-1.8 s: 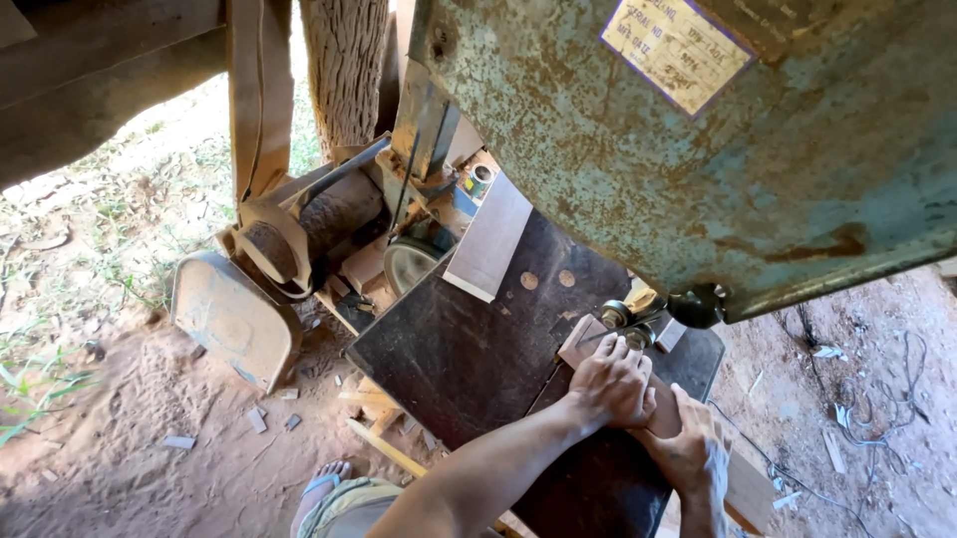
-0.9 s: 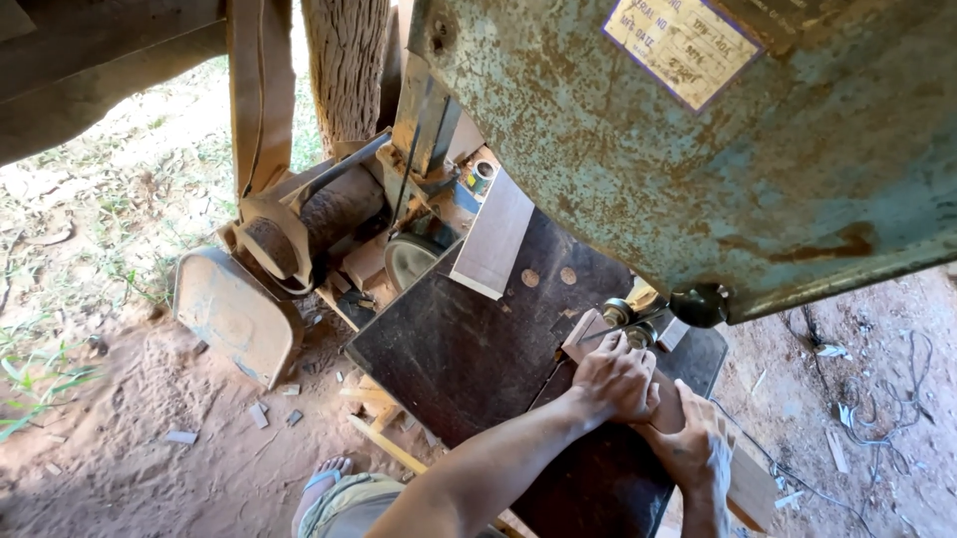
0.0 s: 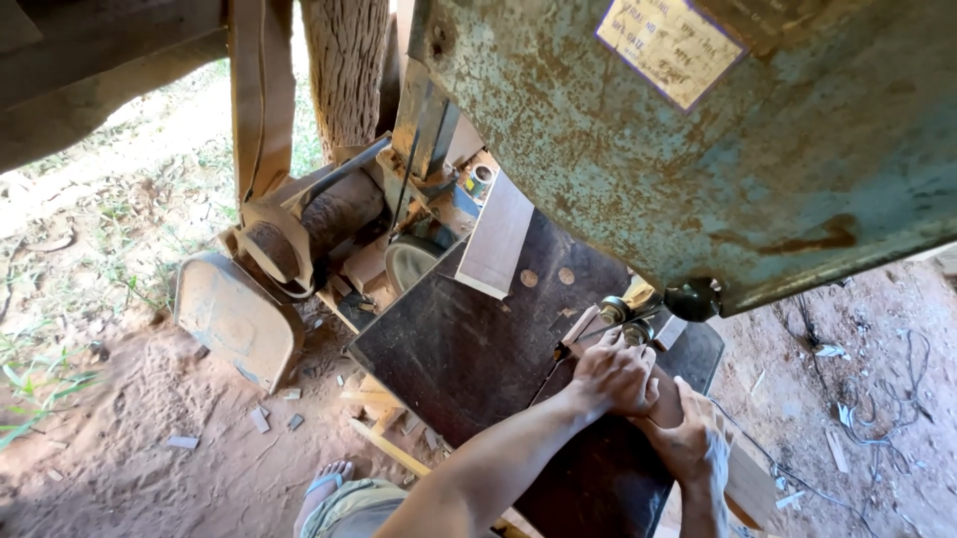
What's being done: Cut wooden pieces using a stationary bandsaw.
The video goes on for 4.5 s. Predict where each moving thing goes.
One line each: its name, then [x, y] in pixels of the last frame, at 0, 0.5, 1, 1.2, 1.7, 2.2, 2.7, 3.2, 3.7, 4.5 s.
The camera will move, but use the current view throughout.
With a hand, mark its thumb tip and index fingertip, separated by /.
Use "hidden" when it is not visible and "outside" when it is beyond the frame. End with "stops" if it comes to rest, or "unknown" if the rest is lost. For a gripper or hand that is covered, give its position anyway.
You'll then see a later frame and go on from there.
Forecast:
reddish-brown wooden board: [673, 417] [614, 463] [577, 444] [578, 437] [589, 425] [652, 429] [673, 439] [617, 415] [647, 458] [648, 443]
pale pinkish wooden board: [498, 232] [498, 232] [498, 232] [498, 232] [576, 188] [549, 221] [499, 278] stops
small wooden offcut: [577, 327] [577, 327] [650, 299] [717, 297] [710, 332] stops
left hand: [652, 376]/[645, 355] [627, 495]/[614, 419] [566, 477]/[578, 423] [587, 477]/[582, 415] [580, 249]/[558, 191] [504, 297]/[484, 239] [586, 487]/[595, 468] [621, 495]/[629, 461] [648, 461]/[635, 391] [646, 422]/[635, 382]
right hand: [629, 416]/[681, 382] [635, 467]/[644, 444] [641, 310]/[633, 287] [673, 305]/[682, 309] [650, 436]/[670, 390] [653, 468]/[667, 410] [658, 448]/[696, 438] [602, 500]/[636, 438] [602, 469]/[665, 426] [614, 456]/[664, 410]

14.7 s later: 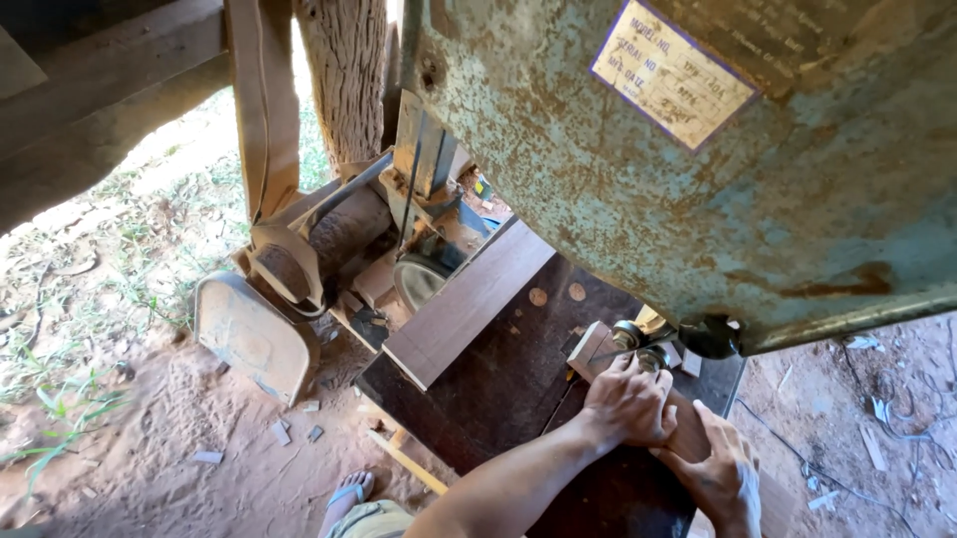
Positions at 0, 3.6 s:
reddish-brown wooden board: [683, 430] outside
pale pinkish wooden board: [470, 300] outside
left hand: [669, 404]/[658, 378] outside
right hand: [657, 455]/[700, 410] outside

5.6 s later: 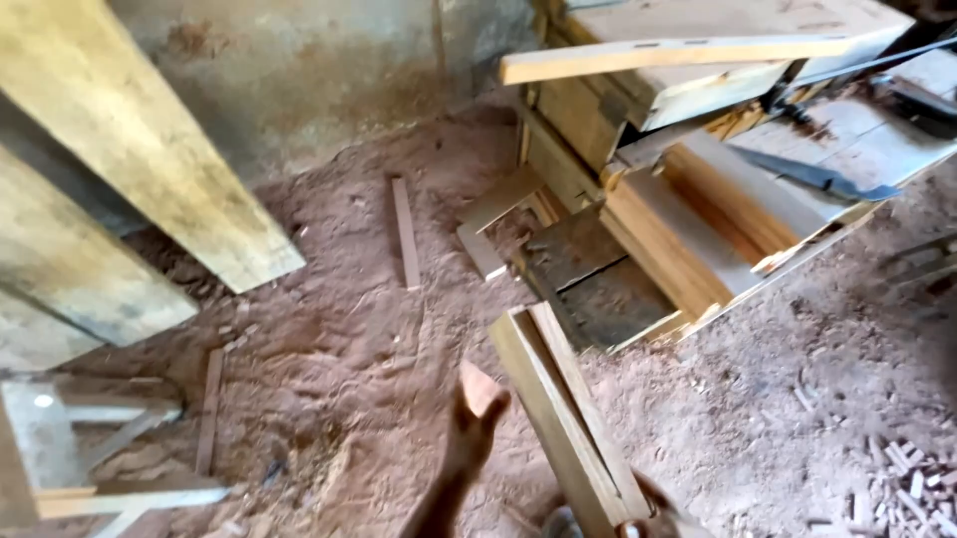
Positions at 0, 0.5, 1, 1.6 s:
reddish-brown wooden board: hidden [588, 386] [604, 358] [626, 336]
pale pinkish wooden board: hidden [565, 389] [581, 366] [611, 345]
left hand: [506, 393]/[459, 375] [583, 379]/[588, 375] [575, 330]/[587, 331] [489, 379]/[497, 385]

